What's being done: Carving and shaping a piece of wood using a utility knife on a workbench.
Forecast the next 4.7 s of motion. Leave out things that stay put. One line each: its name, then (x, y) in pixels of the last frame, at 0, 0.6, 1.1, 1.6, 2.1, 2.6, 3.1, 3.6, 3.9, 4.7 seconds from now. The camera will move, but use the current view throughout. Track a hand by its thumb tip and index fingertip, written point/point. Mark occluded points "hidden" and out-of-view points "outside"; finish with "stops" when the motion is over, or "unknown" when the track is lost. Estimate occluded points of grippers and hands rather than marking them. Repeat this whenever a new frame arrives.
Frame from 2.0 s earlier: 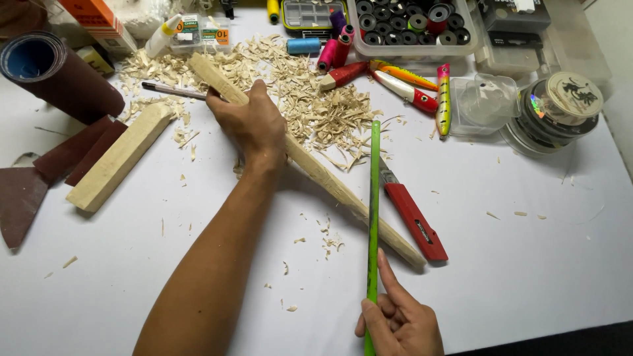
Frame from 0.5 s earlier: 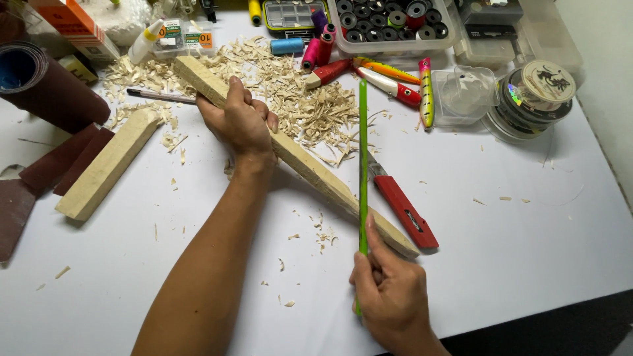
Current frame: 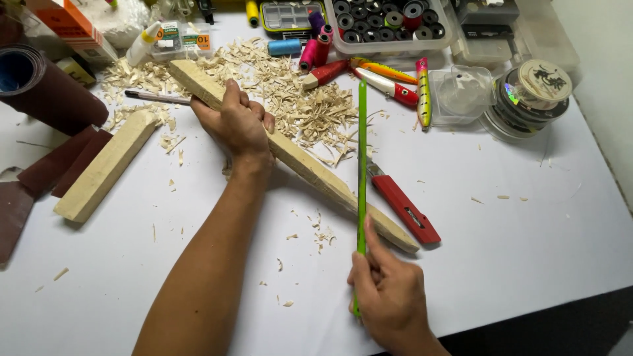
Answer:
long tapered wooden stick: (295, 156) (292, 154) (286, 146) (291, 151) (300, 162) (297, 157) (294, 153) (296, 152) (299, 158) (306, 162)
green hacksaw blade: (362, 198) (360, 233) (365, 242) (366, 233) (362, 210) (364, 240) (367, 242) (370, 243) (361, 216) (370, 244)
left hand: (232, 86)/(220, 96) (231, 86)/(217, 88) (226, 88)/(196, 86) (233, 88)/(199, 87) (250, 87)/(232, 79) (240, 87)/(227, 79) (235, 88)/(224, 87) (242, 90)/(227, 84) (246, 91)/(232, 80) (252, 91)/(241, 83)
right hand: (355, 261)/(368, 218) (352, 297)/(365, 254) (363, 311)/(373, 267) (363, 297)/(371, 253) (362, 277)/(368, 236) (373, 308)/(373, 273) unknown

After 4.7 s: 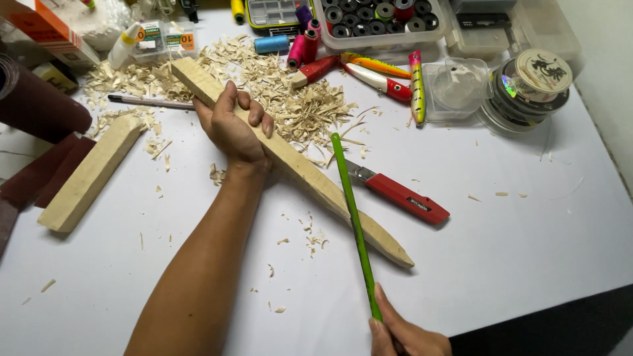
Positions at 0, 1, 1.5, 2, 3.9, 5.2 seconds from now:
long tapered wooden stick: (293, 161) (292, 161) (292, 158) (290, 155) (281, 146) (278, 173)
green hacksaw blade: (360, 243) hidden hidden hidden hidden (373, 137)
red utility knife: (398, 194) (398, 194) (398, 194) (398, 194) (398, 194) (376, 178)
left hand: (232, 89)/(221, 81) (235, 94)/(218, 85) (238, 98)/(218, 86) (233, 96)/(214, 86) (218, 79)/(205, 67) (240, 64)/(239, 67)

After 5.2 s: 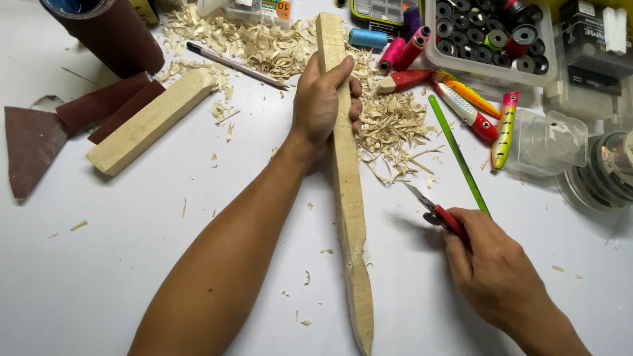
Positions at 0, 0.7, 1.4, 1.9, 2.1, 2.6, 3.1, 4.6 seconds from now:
red utility knife: (450, 222) (398, 236) (401, 253) (407, 260) (400, 236) (399, 241) (404, 251) (404, 240)
left hand: (352, 59)/(346, 61) (372, 74)/(352, 67) (380, 82)/(351, 72) (374, 83)/(350, 72) (373, 85)/(351, 72) (370, 86)/(350, 68) (369, 87)/(351, 72) (375, 86)/(348, 68)
right hand: (449, 238)/(444, 219) (390, 227)/(399, 236) (394, 250)/(405, 253) (405, 251)/(411, 256) (403, 231)/(410, 237) (393, 238)/(405, 244) (395, 244)/(409, 249) (400, 240)/(411, 246)

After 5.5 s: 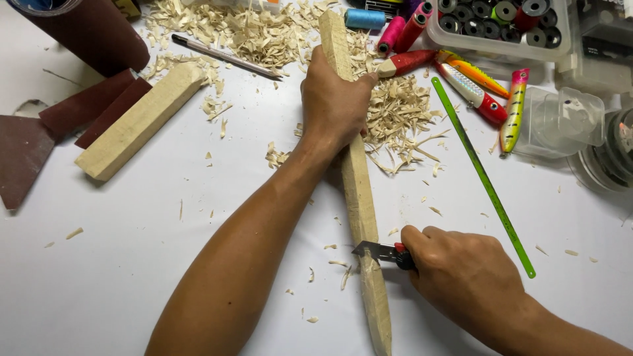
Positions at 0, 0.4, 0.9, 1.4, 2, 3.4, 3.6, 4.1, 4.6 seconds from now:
red utility knife: (417, 259) (415, 240) (417, 246) (414, 238) (420, 264) (423, 254) (430, 271) (435, 262) (432, 263)
left hand: (375, 71)/(347, 60) (370, 72)/(335, 51) (369, 70)/(339, 52) (369, 74)/(340, 54) (371, 73)/(341, 53) (354, 60)/(344, 52) (355, 57)/(346, 55) (356, 59)/(331, 51) (356, 60)/(329, 53)
right hand: (414, 255)/(425, 257) (413, 232)/(424, 244) (418, 241)/(426, 248) (410, 232)/(421, 242) (426, 255)/(431, 265) (424, 246)/(433, 252) (428, 261)/(438, 270) (434, 251)/(443, 256) (445, 254)/(447, 263)

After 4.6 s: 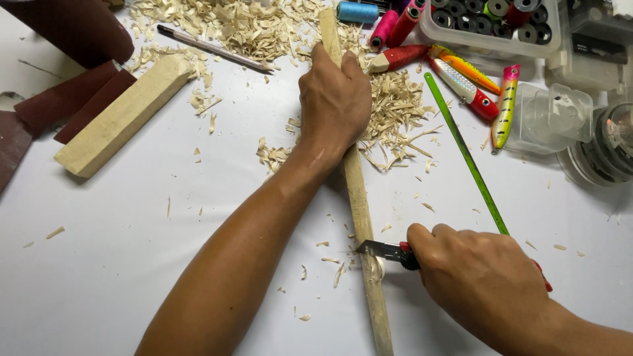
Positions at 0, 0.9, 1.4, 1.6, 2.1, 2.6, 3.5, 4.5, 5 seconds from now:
red utility knife: (424, 258) (427, 268) (443, 253) (449, 255) (443, 276) (434, 272) (434, 267) (434, 262) (436, 242)
left hand: (347, 53)/(320, 46) (347, 52)/(320, 45) (348, 51)/(322, 46) (349, 50)/(325, 46) (350, 51)/(329, 47) (349, 54)/(323, 44) (351, 58)/(318, 45) (358, 62)/(324, 47) (355, 63)/(325, 49)
right hand: (437, 249)/(439, 258) (434, 260)/(440, 269) (424, 264)/(449, 259) (414, 275)/(449, 253) (427, 277)/(400, 257) (377, 295)/(417, 280) (372, 294)/(413, 273) (370, 286)/(409, 269) (373, 265)/(418, 250)

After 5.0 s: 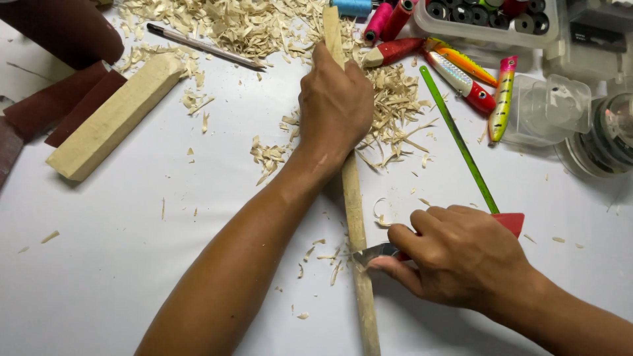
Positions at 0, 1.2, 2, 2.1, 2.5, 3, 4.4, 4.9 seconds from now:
red utility knife: (436, 242) (431, 263) (412, 245) (409, 254) (411, 249) (410, 246) (411, 239) (413, 245)
left hand: (353, 63)/(324, 48) (361, 59)/(355, 62) (360, 54)/(362, 74) (359, 55)/(362, 71) (360, 56)/(361, 72) (362, 57)/(365, 71) (363, 58)/(368, 74) (364, 63)/(364, 67)
right hand: (373, 266)/(418, 250) (388, 293)/(417, 271) (368, 283)/(396, 254) (369, 296)/(394, 263) (367, 294)/(396, 259) (368, 293)/(394, 257) (366, 287)/(397, 251) (366, 289)/(401, 255)

